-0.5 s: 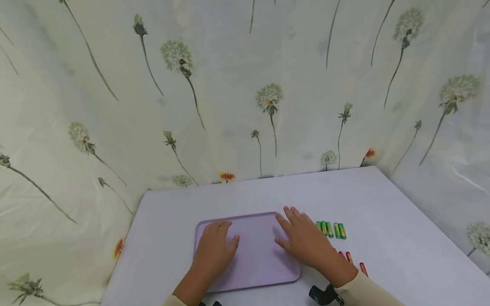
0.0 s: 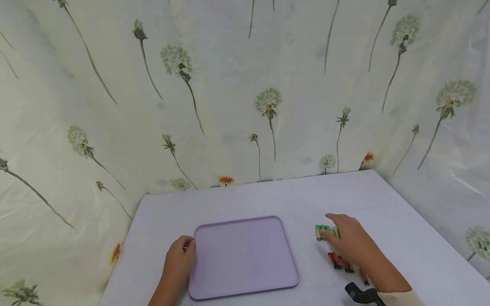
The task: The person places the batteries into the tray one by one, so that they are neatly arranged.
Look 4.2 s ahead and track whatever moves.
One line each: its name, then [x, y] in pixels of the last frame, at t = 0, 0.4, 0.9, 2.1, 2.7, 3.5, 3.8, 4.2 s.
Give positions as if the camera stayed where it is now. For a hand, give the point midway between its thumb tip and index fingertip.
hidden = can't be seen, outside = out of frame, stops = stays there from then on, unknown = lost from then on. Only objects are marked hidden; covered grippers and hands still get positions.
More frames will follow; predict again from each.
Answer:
green and yellow battery: [341, 234] [341, 234] [341, 234] [341, 236] [338, 228] [294, 225] [283, 224] [261, 225]
right hand: [328, 221] [350, 227] [345, 233] [346, 234] [342, 227] [300, 223] [289, 223] [268, 225]

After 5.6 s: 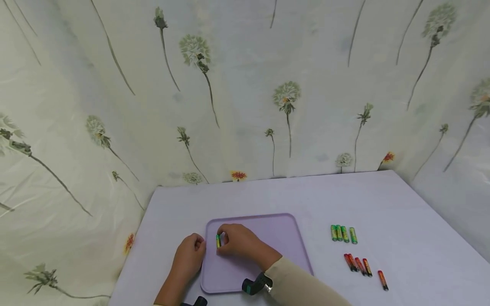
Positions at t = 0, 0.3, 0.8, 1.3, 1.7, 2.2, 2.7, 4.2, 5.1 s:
green and yellow battery: [218, 241] [212, 241] [205, 243] [205, 244] [257, 253] stops
right hand: [228, 240] [223, 241] [218, 244] [219, 240] [235, 232] [271, 220] [314, 214] [357, 234] [358, 231]

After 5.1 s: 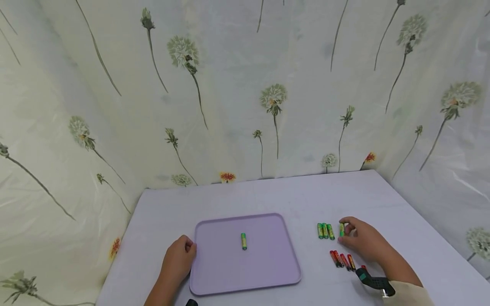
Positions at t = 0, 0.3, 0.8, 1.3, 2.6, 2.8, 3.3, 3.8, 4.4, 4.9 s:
green and yellow battery: [244, 241] [244, 241] [244, 241] [244, 241] [253, 236] [250, 237] [249, 237] [249, 237] [246, 237] [237, 237]
green and yellow battery: [341, 230] [332, 226] [308, 226] [284, 233] [261, 236] [257, 235] [260, 235] [262, 236] [254, 234] [243, 238]
right hand: [343, 228] [335, 224] [312, 224] [290, 231] [268, 234] [266, 233] [268, 230] [266, 231] [265, 232] [250, 237]

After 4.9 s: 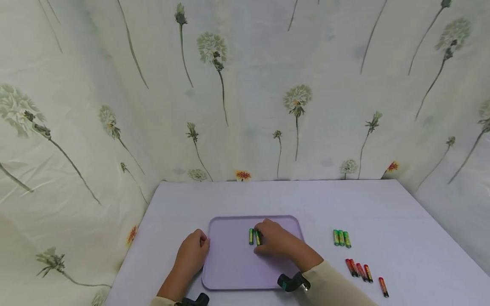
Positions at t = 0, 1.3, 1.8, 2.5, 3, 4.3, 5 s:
green and yellow battery: [251, 236] [223, 242] [213, 240] stops
green and yellow battery: [258, 238] [231, 239] [222, 240] [214, 240] stops
right hand: [264, 238] [237, 239] [230, 241] [223, 240] [225, 238] [350, 237] [348, 231]

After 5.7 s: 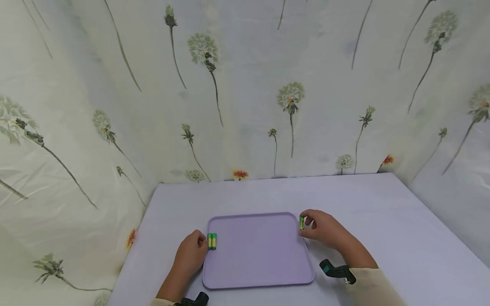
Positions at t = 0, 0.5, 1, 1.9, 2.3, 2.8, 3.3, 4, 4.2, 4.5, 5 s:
green and yellow battery: [302, 224] [276, 226] [255, 228] [227, 239] [220, 240] stops
right hand: [306, 223] [282, 225] [263, 228] [236, 238] [230, 240] [227, 241] [234, 234] [321, 217] [335, 221] [341, 228] [342, 230]

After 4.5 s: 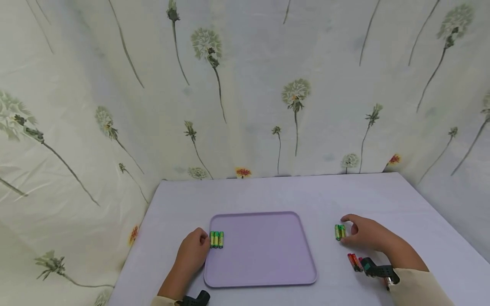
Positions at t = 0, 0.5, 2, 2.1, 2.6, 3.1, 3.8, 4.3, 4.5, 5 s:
green and yellow battery: [343, 232] [343, 232] [300, 222] [295, 222] [266, 228] [249, 236] [234, 238] [225, 239] stops
right hand: [346, 228] [346, 231] [306, 223] [301, 223] [275, 228] [258, 235] [243, 238] [235, 238] stops

